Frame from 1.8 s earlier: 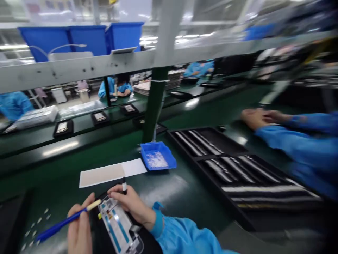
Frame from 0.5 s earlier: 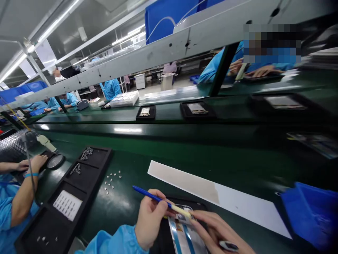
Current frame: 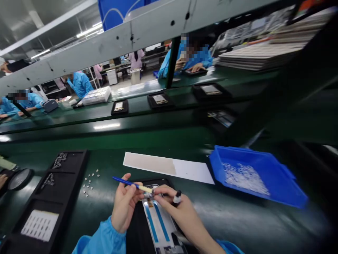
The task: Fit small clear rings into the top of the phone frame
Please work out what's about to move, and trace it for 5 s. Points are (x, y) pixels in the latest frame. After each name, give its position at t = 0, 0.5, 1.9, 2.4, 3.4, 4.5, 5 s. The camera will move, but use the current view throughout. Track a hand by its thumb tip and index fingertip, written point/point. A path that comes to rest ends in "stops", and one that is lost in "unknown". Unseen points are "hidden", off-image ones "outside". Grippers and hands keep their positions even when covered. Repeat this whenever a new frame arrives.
blue stick tool with cream tip: (133, 185) (133, 186) (124, 184) (129, 183) (149, 193) (159, 196) (164, 202)
black tweezers with white label: (177, 199) (177, 198) (164, 192) (161, 193) (196, 188) (192, 191) (193, 196)
left hand: (135, 184)/(128, 175) (138, 185)/(129, 173) (137, 183)/(123, 175) (141, 185)/(126, 175) (159, 198)/(157, 195) (169, 201)/(166, 198) (169, 201)/(169, 200)
right hand: (153, 194)/(152, 196) (157, 201)/(159, 204) (163, 186)/(158, 182) (164, 193)/(158, 189) (182, 178)/(169, 186) (177, 183)/(168, 180) (180, 182)/(172, 179)

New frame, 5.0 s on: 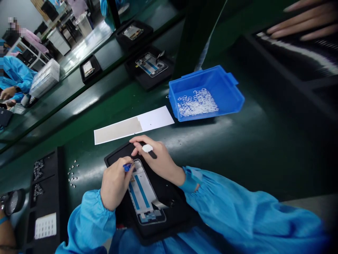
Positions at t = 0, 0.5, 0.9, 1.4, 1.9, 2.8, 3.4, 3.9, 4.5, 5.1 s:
blue stick tool with cream tip: (128, 167) (118, 161) (127, 177) (135, 175) (125, 186) (124, 185) (124, 185) (125, 185) (124, 185) (89, 168)
black tweezers with white label: (148, 150) (142, 160) (142, 163) (142, 164) (140, 169) (146, 164) (144, 165) (143, 166) (143, 165) (152, 149)
black tray with phone frame: (145, 193) (145, 193) (145, 193) (145, 193) (145, 193) (145, 193) (145, 193) (145, 193) (145, 193) (111, 152)
left hand: (132, 164)/(132, 163) (125, 163)/(123, 160) (115, 175)/(123, 168) (124, 172)/(131, 166) (114, 173)/(123, 172) stops
right hand: (135, 144)/(129, 143) (141, 159)/(128, 155) (139, 161)/(127, 157) (136, 160)/(127, 157) (131, 164)/(124, 161) (135, 166)/(135, 167) (132, 166)/(136, 168) (132, 167)/(134, 169) (132, 166)/(135, 168) (140, 147)/(141, 150)

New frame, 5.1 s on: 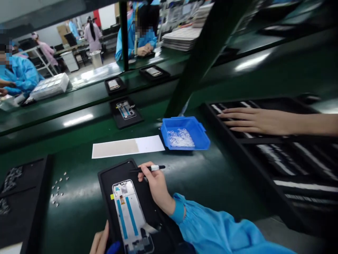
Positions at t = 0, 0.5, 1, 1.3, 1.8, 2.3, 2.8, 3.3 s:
blue stick tool with cream tip: (86, 180) (63, 164) (83, 132) (120, 124) (116, 147) (85, 165) (56, 181) (69, 167)
black tweezers with white label: (151, 169) (160, 158) (139, 166) (138, 168) (146, 156) (146, 162) (137, 167) (136, 165)
black tray with phone frame: (106, 169) (93, 148) (78, 123) (74, 125) stops
black tray with phone frame: (126, 111) (126, 111) (126, 111) (120, 112) (120, 119) (122, 161) (124, 209) (124, 209)
right hand: (141, 165)/(139, 168) (155, 151)/(151, 155) (133, 163)/(125, 161) (132, 165)/(126, 160) (139, 155)/(135, 150) (135, 162)/(136, 155) (128, 169)/(128, 160) (129, 168)/(127, 160)

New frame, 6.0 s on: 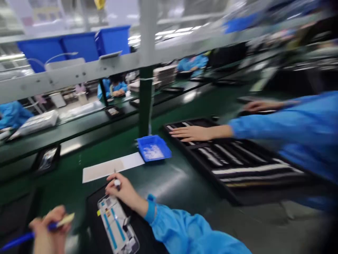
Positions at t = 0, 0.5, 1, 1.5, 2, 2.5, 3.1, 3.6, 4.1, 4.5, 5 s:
blue stick tool with cream tip: hidden (85, 217) (80, 207) (84, 221) (91, 232) (91, 233) (84, 224) (79, 213) (81, 215) (86, 202) (83, 208)
black tweezers with white label: (117, 182) (116, 187) (115, 190) (116, 191) (115, 196) (117, 192) (118, 196) (117, 193) (117, 191) (116, 187) (153, 152)
right hand: (106, 192)/(108, 183) (104, 191)/(108, 185) (103, 194)/(107, 188) (105, 195)/(107, 187) (107, 198)/(105, 187) (107, 197)/(107, 185) (107, 197)/(108, 189) (106, 195)/(107, 187) (108, 194)/(108, 186) (108, 192)/(108, 181) (143, 155)/(145, 148)

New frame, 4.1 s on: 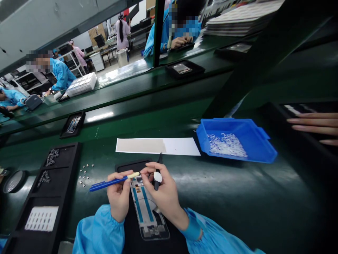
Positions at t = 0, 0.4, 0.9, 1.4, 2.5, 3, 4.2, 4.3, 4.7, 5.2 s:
blue stick tool with cream tip: (115, 182) (120, 171) (116, 175) (121, 188) (117, 181) (116, 176) (116, 169) (116, 169) (120, 170) (118, 173)
black tweezers with white label: (158, 176) (157, 170) (241, 142) (158, 171) (160, 175) (158, 174) (159, 173) (156, 173) (158, 181) (159, 183)
left hand: (127, 178)/(121, 178) (128, 173)/(121, 170) (130, 173)/(123, 173) (133, 181)/(129, 181) (131, 176)/(124, 177) (129, 174)/(123, 175) (123, 169)/(116, 166) (124, 169)/(116, 166) (129, 170)/(120, 168) (127, 172)/(120, 170)
right hand: (145, 174)/(146, 166) (146, 172)/(147, 161) (213, 142)/(218, 132) (144, 174)/(147, 165) (144, 175)/(149, 173) (142, 175)/(148, 171) (149, 171)/(148, 168) (148, 171)/(146, 167) (142, 180)/(143, 174) (143, 179)/(146, 176)

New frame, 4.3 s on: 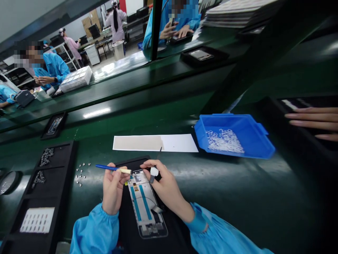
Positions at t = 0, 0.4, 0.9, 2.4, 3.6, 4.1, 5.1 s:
blue stick tool with cream tip: (113, 169) (117, 170) (114, 173) (124, 180) (106, 188) (112, 192) (126, 172)
black tweezers with white label: (154, 171) (156, 181) (157, 183) (157, 187) (158, 174) (158, 176) (153, 170)
left hand: (121, 169)/(113, 165) (126, 170)/(117, 167) (124, 172)/(117, 170) (136, 181)/(137, 184) (105, 182)/(120, 186) (116, 187)/(127, 189) (133, 172)/(132, 167)
right hand: (146, 169)/(144, 166) (140, 179)/(141, 174) (140, 179)/(143, 176) (143, 184)/(138, 181) (141, 180)/(145, 169) (141, 181)/(146, 171) (154, 173)/(144, 169)

